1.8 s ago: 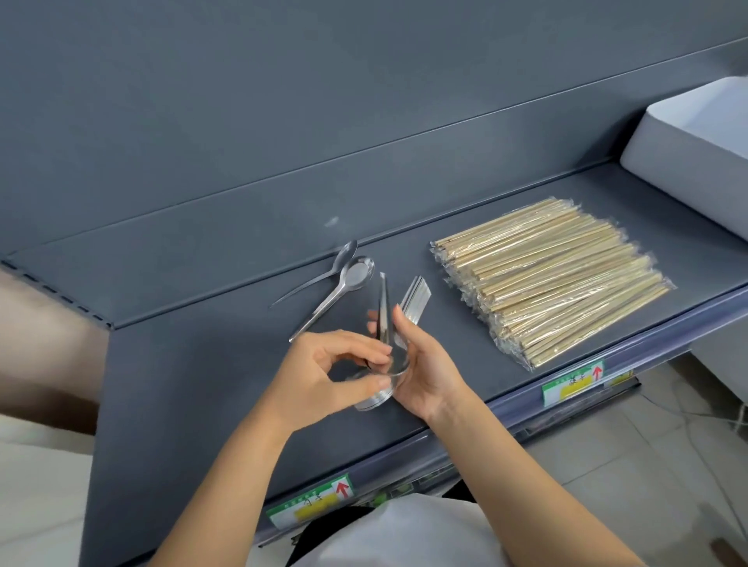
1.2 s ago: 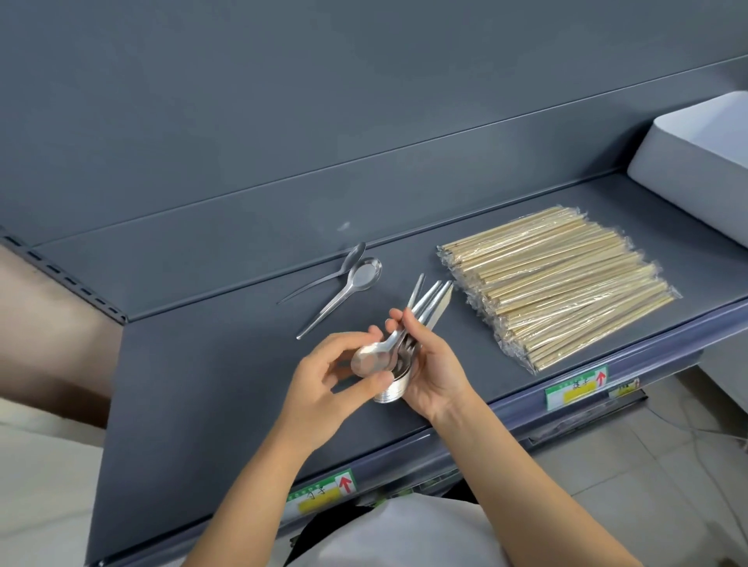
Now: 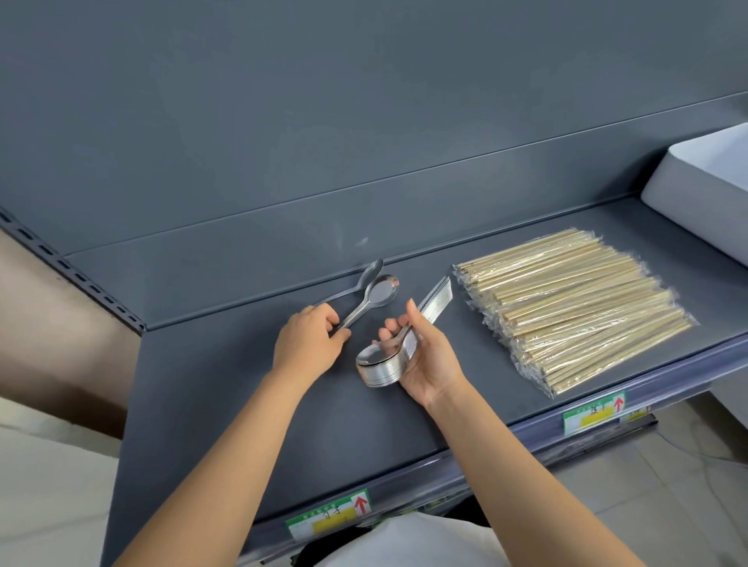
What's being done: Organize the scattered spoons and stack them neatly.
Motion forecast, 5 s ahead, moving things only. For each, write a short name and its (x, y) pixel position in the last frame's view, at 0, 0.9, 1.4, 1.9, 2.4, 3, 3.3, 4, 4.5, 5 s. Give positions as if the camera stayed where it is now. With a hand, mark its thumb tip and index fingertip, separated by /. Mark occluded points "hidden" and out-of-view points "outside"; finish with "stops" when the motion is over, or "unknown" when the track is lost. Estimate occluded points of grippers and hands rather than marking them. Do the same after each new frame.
stack of metal spoons: (403, 345) (404, 349) (404, 350) (401, 346) (400, 347) (397, 346) (403, 343) (404, 349) (380, 362) (313, 368)
metal spoon: (365, 305) (377, 332) hidden hidden hidden hidden hidden hidden hidden hidden
metal spoon: (356, 288) (356, 288) (356, 288) (369, 290) (362, 295) (380, 322) hidden hidden hidden hidden
left hand: (346, 327)/(337, 322) (379, 261)/(377, 290) (429, 283)/(421, 287) (362, 294)/(364, 289) (356, 294)/(351, 293) (369, 298)/(383, 306) (393, 335)/(410, 334) (379, 364)/(390, 372) (349, 380)/(356, 384) (275, 380)/(274, 362)
right hand: (405, 302)/(400, 323) (423, 297)/(393, 328) (391, 318)/(389, 333) (404, 307)/(389, 326) (412, 304)/(391, 327) (406, 304)/(380, 323) (402, 302)/(371, 314) (392, 325)/(393, 341) (393, 329)/(398, 334) (336, 376)/(349, 343)

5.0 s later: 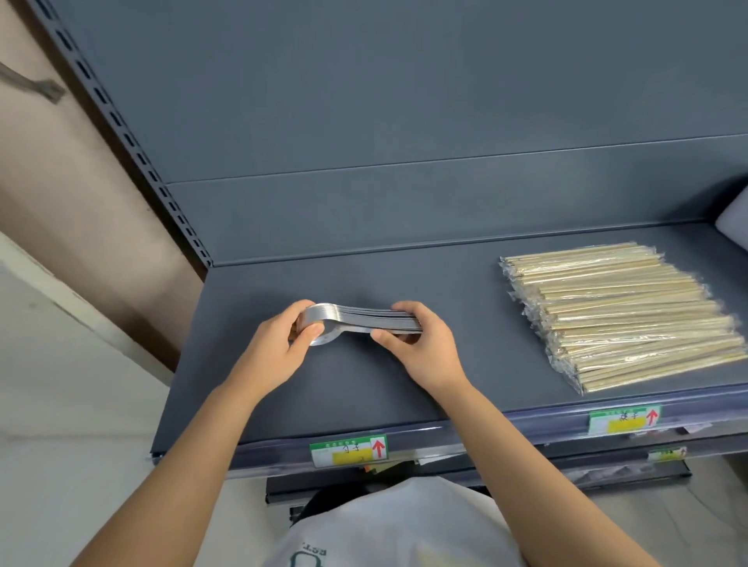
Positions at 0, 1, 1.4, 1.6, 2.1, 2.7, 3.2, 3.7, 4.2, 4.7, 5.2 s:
stack of metal spoons: (354, 320) (326, 310) (327, 314) (324, 312) (329, 315) (324, 315) (323, 322) stops
left hand: (319, 323)/(321, 309) (309, 322)/(291, 284) (305, 315)/(285, 279) (308, 315)/(284, 274) (321, 307)/(288, 277) (317, 314)/(297, 274) (298, 293)/(289, 275) (301, 285)/(298, 281) (306, 370)/(292, 300) (294, 352)/(283, 306) (295, 307)/(267, 278)
right hand: (374, 330)/(390, 304) (351, 324)/(357, 295) (344, 325)/(359, 297) (340, 322)/(357, 285) (328, 335)/(359, 286) (335, 327)/(346, 288) (333, 320)/(344, 287) (325, 320)/(338, 287) (318, 352)/(341, 301) (319, 361)/(335, 309) (327, 328)/(352, 282)

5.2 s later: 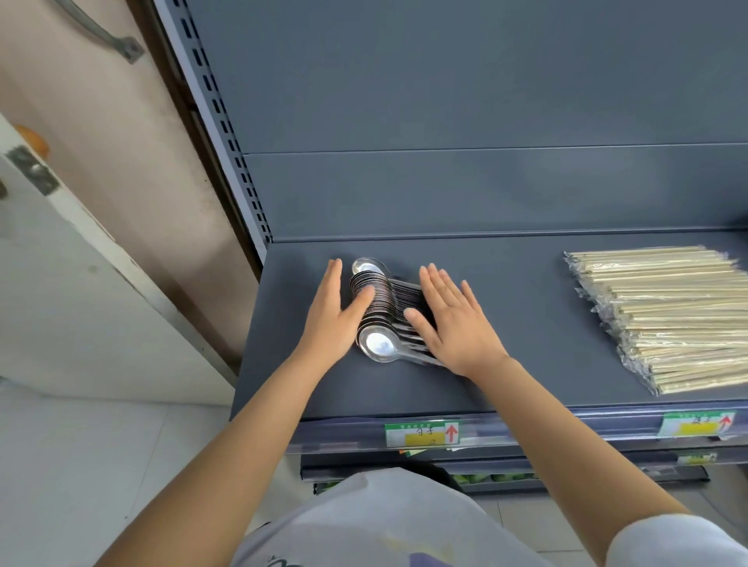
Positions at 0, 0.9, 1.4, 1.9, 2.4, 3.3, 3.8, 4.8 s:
stack of metal spoons: (394, 311) (397, 312) (393, 310) (388, 309) (391, 314) (394, 319) (385, 292) (381, 279)
left hand: (370, 289)/(339, 257) (394, 326)/(362, 259) (380, 326)/(364, 269) (378, 326)/(368, 274) (384, 331)/(360, 276) (385, 351)/(372, 280) (368, 297)/(371, 276) (375, 296)/(361, 246)
right hand: (408, 311)/(424, 267) (394, 338)/(418, 281) (401, 336)/(407, 286) (404, 339)/(406, 293) (404, 343)/(405, 294) (393, 370)/(396, 282) (381, 307)/(402, 292) (386, 290)/(398, 264)

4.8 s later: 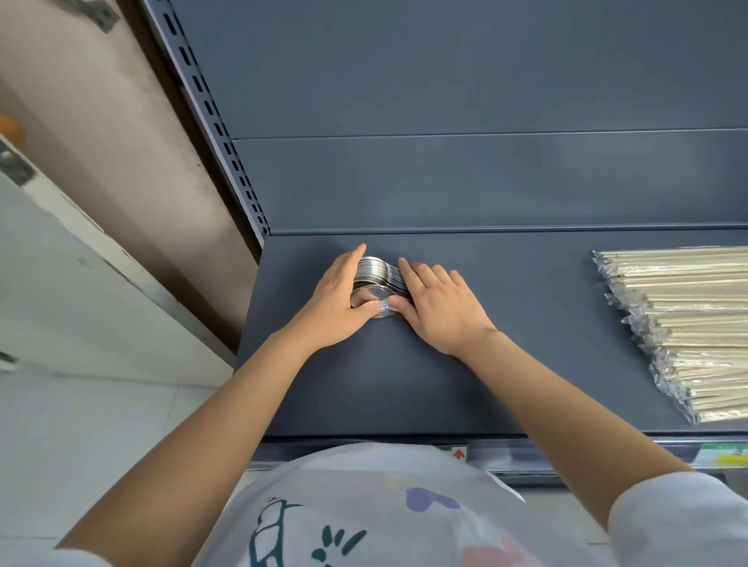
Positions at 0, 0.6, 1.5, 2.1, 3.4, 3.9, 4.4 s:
stack of metal spoons: (386, 281) (387, 281) (390, 278) (390, 278) (393, 291) stops
left hand: (379, 300)/(365, 243) (382, 303)/(374, 243) (369, 293)/(373, 273) (381, 300)/(362, 238) (348, 237)/(338, 229) (362, 263)/(339, 238) (356, 252)/(338, 238)
right hand: (391, 295)/(406, 263) (398, 302)/(407, 289) (396, 286)/(412, 270) (402, 299)/(416, 254) (427, 294)/(451, 260) (423, 314)/(440, 267) (425, 306)/(445, 268)

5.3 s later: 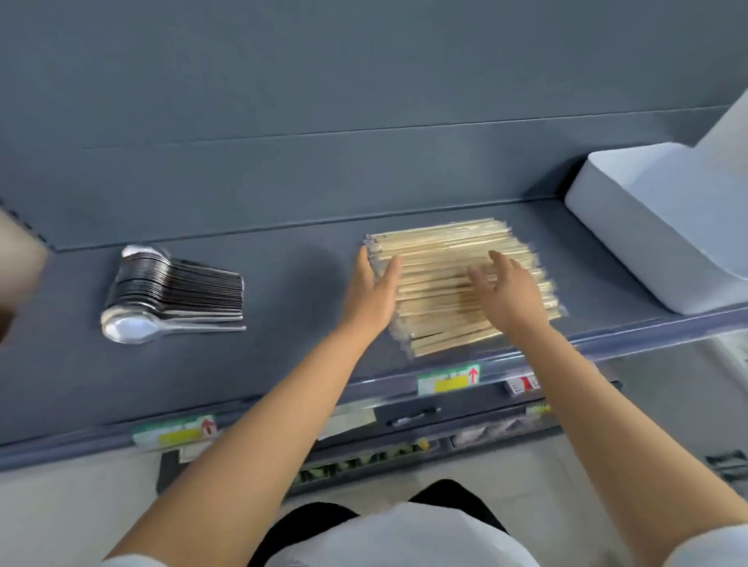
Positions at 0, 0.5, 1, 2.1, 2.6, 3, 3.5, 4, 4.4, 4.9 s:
pile of wrapped wooden chopsticks: (458, 284) (491, 288) (502, 286) (466, 253) (452, 255) (447, 258) (433, 264) (443, 263) (444, 269) (440, 272)
left hand: (400, 258)/(369, 245) (418, 270)/(385, 264) (481, 342)/(447, 268) (449, 319)/(433, 217) (433, 321)/(426, 224) (445, 295)/(416, 218) (427, 238)/(390, 217) (384, 257)/(338, 256) (385, 262)/(344, 256) (368, 249)/(334, 252)
right hand: (471, 267)/(492, 252) (531, 264)/(539, 252) (518, 339)/(502, 254) (495, 304)/(451, 213) (477, 306)/(438, 222) (452, 267)/(442, 205) (425, 223)/(432, 215) (499, 252)/(497, 256) (491, 253)/(491, 252) (498, 229)/(503, 231)

